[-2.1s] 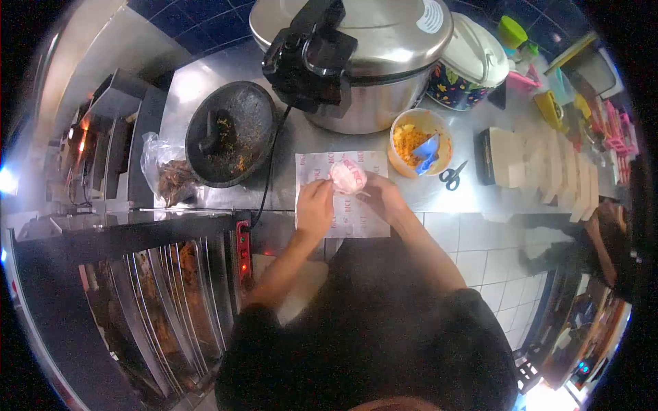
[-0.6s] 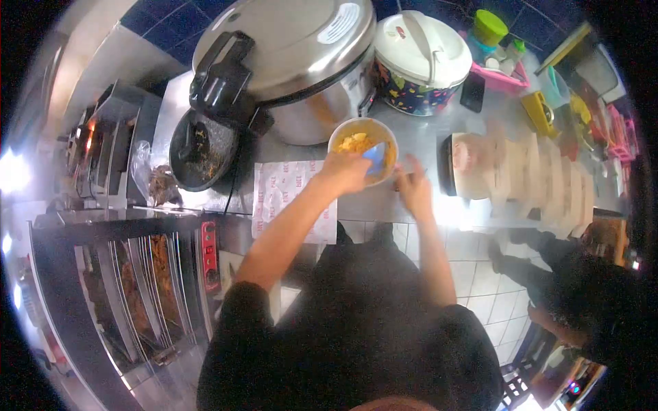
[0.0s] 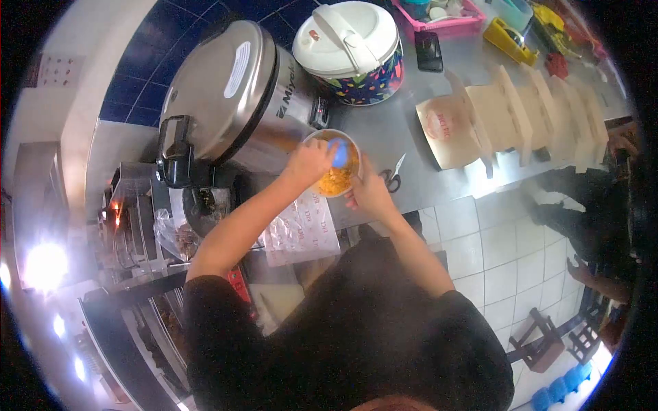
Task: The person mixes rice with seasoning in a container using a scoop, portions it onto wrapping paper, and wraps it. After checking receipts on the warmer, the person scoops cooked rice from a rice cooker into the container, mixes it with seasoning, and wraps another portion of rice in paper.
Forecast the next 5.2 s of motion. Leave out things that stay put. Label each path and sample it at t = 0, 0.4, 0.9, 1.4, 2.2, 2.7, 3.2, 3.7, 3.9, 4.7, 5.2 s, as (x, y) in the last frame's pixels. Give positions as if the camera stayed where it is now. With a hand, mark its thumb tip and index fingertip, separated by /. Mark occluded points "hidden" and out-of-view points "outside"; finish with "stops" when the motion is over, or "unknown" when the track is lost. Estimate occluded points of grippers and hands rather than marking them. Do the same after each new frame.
blue plastic scoop: (338, 154) (335, 173) (348, 169) (342, 166) (332, 160) (330, 180) (328, 183) (335, 168) (332, 178) (346, 185) (331, 175)
plastic tub of seasoned rice: (331, 163) (329, 163) (330, 160) (325, 166) (329, 167) (331, 171) (326, 173) (335, 176) (339, 179) (330, 182) (329, 178)
left hand: (325, 157)/(334, 147) (318, 174)/(314, 172) (343, 180)/(339, 173) (336, 182)/(335, 180) (319, 174)/(318, 164) (317, 180)/(313, 178) (336, 187)/(339, 163) (328, 188)/(328, 170) (324, 191)/(323, 174) (333, 198)/(330, 201) (311, 194)/(311, 177)
right hand: (355, 174)/(363, 151) (355, 175)/(362, 149) (350, 177)/(353, 159) (342, 185)/(347, 165) (349, 181)/(360, 157) (355, 184)/(366, 158) (341, 185)/(351, 161) (354, 190)/(360, 168) (359, 189)/(361, 172) (355, 202)/(358, 176) (357, 193)/(359, 166)

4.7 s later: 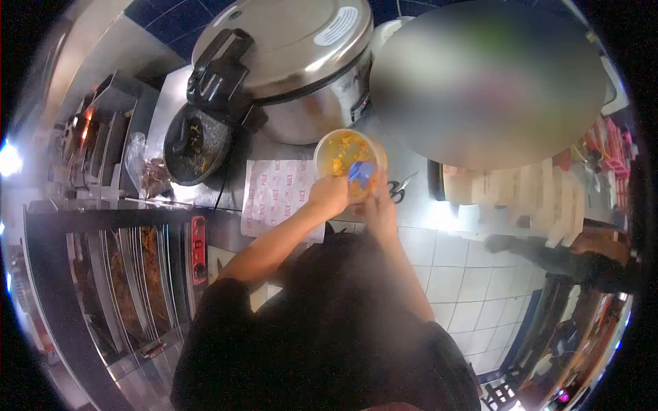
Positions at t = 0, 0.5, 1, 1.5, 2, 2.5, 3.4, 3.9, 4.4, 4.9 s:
printed wrapping paper sheet: (282, 197) (282, 197) (282, 197) (282, 197) (282, 197) (282, 197) (265, 192) (261, 193) (261, 193) (278, 189)
blue plastic scoop: (361, 173) (353, 157) (357, 169) (355, 163) (339, 153) (274, 203) (289, 208) (285, 206) (354, 163) (342, 153)
left hand: (350, 180)/(343, 182) (333, 168)/(339, 151) (341, 173)/(336, 175) (344, 168)/(338, 169) (319, 155)/(325, 163) (252, 211)/(264, 209) (277, 231)/(272, 213) (274, 231)/(267, 213) (315, 177)/(313, 157) (264, 226)/(262, 212)
right hand: (371, 192)/(381, 168) (378, 184)/(388, 159) (375, 187)/(380, 159) (374, 173)/(384, 150) (380, 167)/(390, 150) (321, 218)/(328, 227) (301, 214)/(309, 217) (305, 233)/(299, 224) (308, 228)/(302, 218) (312, 201)/(315, 202)

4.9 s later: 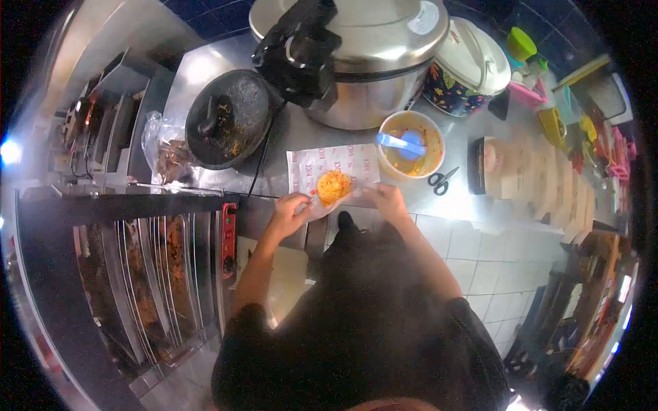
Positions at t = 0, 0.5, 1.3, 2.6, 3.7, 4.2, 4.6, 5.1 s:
printed wrapping paper sheet: (333, 178) (328, 177) (345, 179) (333, 189) (335, 189) (335, 189) (333, 200) (341, 200)
left hand: (313, 216)/(310, 202) (305, 185)/(299, 188) (329, 158)/(322, 137) (317, 198)/(321, 188) (314, 201)/(316, 192) (317, 192)/(317, 185) (326, 218)/(328, 208) (333, 198)/(329, 197)
right hand: (367, 192)/(368, 193) (365, 169)/(373, 182) (324, 210)/(327, 195) (369, 183)/(369, 174) (366, 193)/(361, 187) (356, 186)/(355, 179) (357, 205)/(351, 186) unknown

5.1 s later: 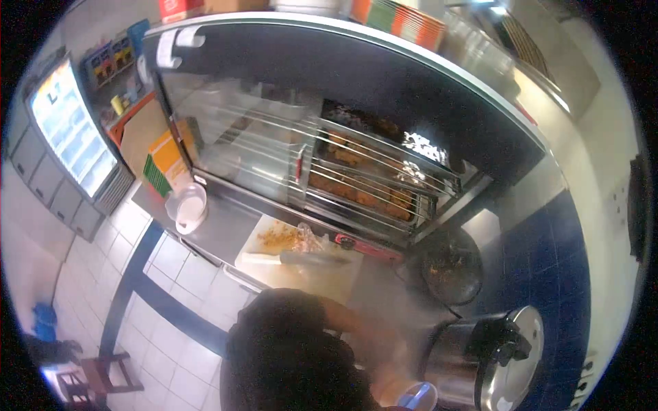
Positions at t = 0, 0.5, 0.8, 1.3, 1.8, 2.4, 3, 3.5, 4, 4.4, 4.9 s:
printed wrapping paper sheet: (400, 353) (407, 361) (415, 357) (418, 334) (429, 337) outside hidden hidden hidden hidden hidden
left hand: (384, 339)/(385, 336) (390, 356)/(395, 351) (400, 359)/(409, 353) (425, 339)/(417, 327) (431, 339)/(433, 329) outside outside/(385, 403) (259, 195)/(265, 190) (170, 24)/(176, 17) (189, 30)/(195, 22) (190, 35)/(197, 18)

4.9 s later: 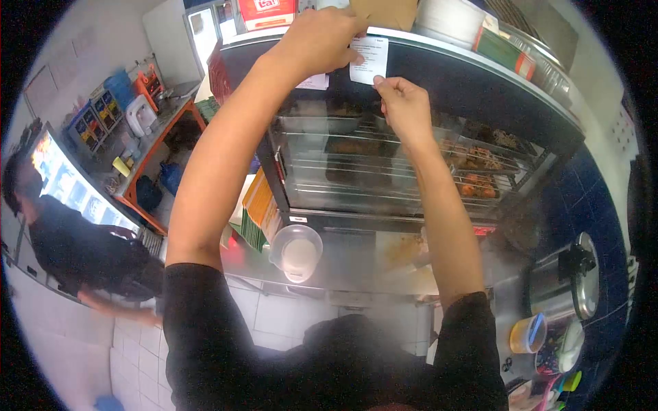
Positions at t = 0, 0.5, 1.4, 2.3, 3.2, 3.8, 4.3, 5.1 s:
long paper receipt: (314, 80) (314, 64) (327, 62) (317, 76) (328, 82) (325, 57) stops
left hand: (358, 47)/(357, 24) (306, 40)/(311, 32) (309, 41)/(314, 32) (304, 42)/(313, 31) (302, 51)/(316, 32) (198, 83)/(197, 80) (246, 91)/(249, 87) (258, 88)/(258, 84)
right hand: (375, 77)/(373, 87) (376, 76)/(375, 88) (378, 74)/(378, 85) (316, 102)/(317, 112) (337, 116)/(335, 130) (340, 175)/(338, 176) (253, 216)/(255, 218) (360, 326)/(354, 326)

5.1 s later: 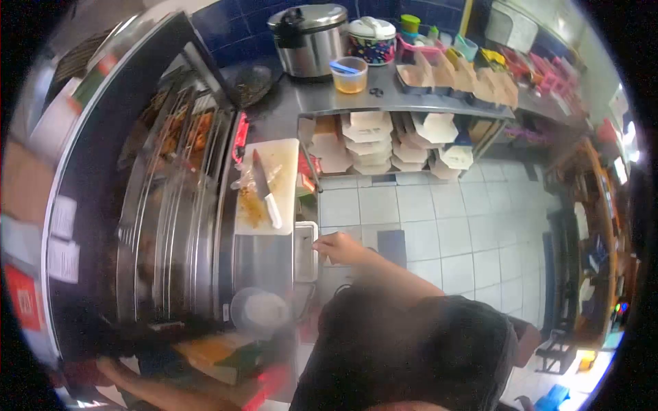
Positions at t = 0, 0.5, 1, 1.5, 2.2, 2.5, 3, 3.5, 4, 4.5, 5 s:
orange and blue takeaway box: hidden hidden (232, 117) (393, 77) (394, 70) stops
white rice cooker lid: (371, 28) (371, 28) (371, 28) (371, 28) (372, 28) (370, 21) (361, 2) stops
teal rice scoop: hidden hidden hidden hidden hidden (375, 20) (375, 20) (378, 33) (372, 31) (366, 37) (380, 39)
left hand: (106, 342)/(103, 342) (115, 303)/(109, 307) (268, 130)/(245, 132) (392, 64)/(388, 51) (388, 46)/(379, 42) (367, 48)/(359, 47) (366, 43)/(362, 45) (372, 33)/(370, 31) (367, 26)/(366, 24) (359, 30)/(355, 32) (376, 35)/(373, 38)
right hand: (317, 243)/(320, 250) (347, 188)/(346, 192) (364, 116)/(358, 113) (418, 93)/(418, 95) (378, 19)/(375, 14) (376, 3)/(373, 3) outside (392, 31)/(396, 30) stops

